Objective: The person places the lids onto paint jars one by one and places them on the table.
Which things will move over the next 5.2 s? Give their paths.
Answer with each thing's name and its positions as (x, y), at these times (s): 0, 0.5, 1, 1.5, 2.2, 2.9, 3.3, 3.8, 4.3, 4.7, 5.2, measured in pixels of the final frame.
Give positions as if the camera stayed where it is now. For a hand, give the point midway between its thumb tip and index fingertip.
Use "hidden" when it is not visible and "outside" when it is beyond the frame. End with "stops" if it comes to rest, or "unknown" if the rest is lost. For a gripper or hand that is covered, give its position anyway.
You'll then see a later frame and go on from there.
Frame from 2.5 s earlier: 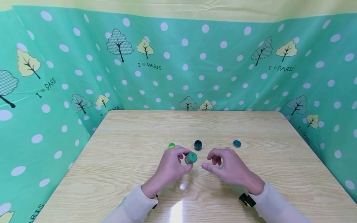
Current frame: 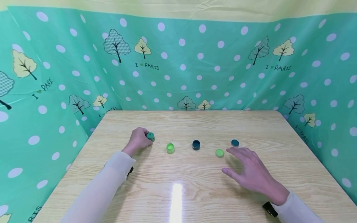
light green paint jar: (170, 148) (170, 148) (170, 148) (170, 148) (170, 148) (170, 148) (171, 148) (173, 150) (175, 153) (176, 155) (178, 158)
left hand: (148, 140) (149, 135) (157, 141) (165, 147) (169, 151) (170, 152) (170, 153) (171, 154) (174, 157) (175, 159) (176, 163)
right hand: (224, 161) (224, 161) (224, 161) (224, 160) (223, 161) (225, 158) (224, 158) (222, 155) (221, 153) stops

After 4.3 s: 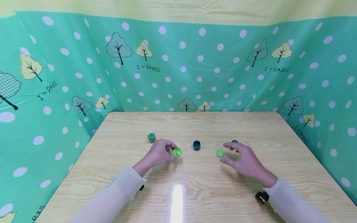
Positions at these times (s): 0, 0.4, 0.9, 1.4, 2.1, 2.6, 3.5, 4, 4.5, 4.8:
light green paint jar: (176, 153) (177, 155) (178, 158) (179, 159) (180, 160) (183, 160) (186, 160) (188, 161) (190, 161) (191, 162)
light green jar lid: (220, 154) (220, 154) (220, 154) (220, 153) (219, 153) (218, 154) (215, 153) (212, 155) (209, 157) (207, 158)
left hand: (174, 157) (176, 159) (177, 163) (178, 163) (179, 164) (182, 165) (185, 164) (187, 164) (189, 165) (190, 165)
right hand: (221, 153) (221, 152) (220, 152) (220, 154) (217, 156) (217, 155) (213, 156) (210, 157) (207, 160) (205, 160)

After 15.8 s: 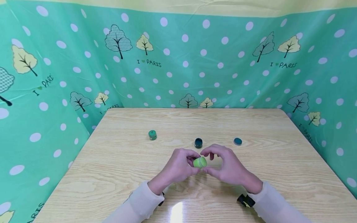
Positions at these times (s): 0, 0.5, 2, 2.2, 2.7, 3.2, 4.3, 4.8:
right hand: (200, 164) (200, 165) (200, 164) (200, 165) (200, 165) (200, 165) (203, 158) (205, 158)

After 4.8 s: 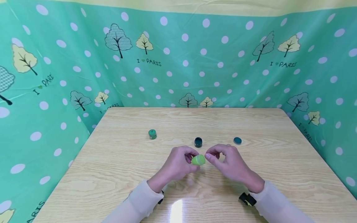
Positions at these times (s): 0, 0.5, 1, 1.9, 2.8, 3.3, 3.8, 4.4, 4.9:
light green paint jar: (196, 160) (192, 157) (184, 151) (172, 137) (170, 135) (170, 136) (171, 136) (171, 136) hidden
light green jar lid: (201, 159) (195, 155) (187, 148) (173, 135) (171, 133) (170, 135) (171, 135) (171, 135) hidden
left hand: (197, 164) (192, 160) (184, 153) (172, 139) (168, 137) (166, 138) (170, 136) (180, 136) (191, 141)
right hand: (205, 157) (208, 157) (212, 157) (216, 157) (218, 158) (219, 158) (220, 158) (222, 156) (224, 155)

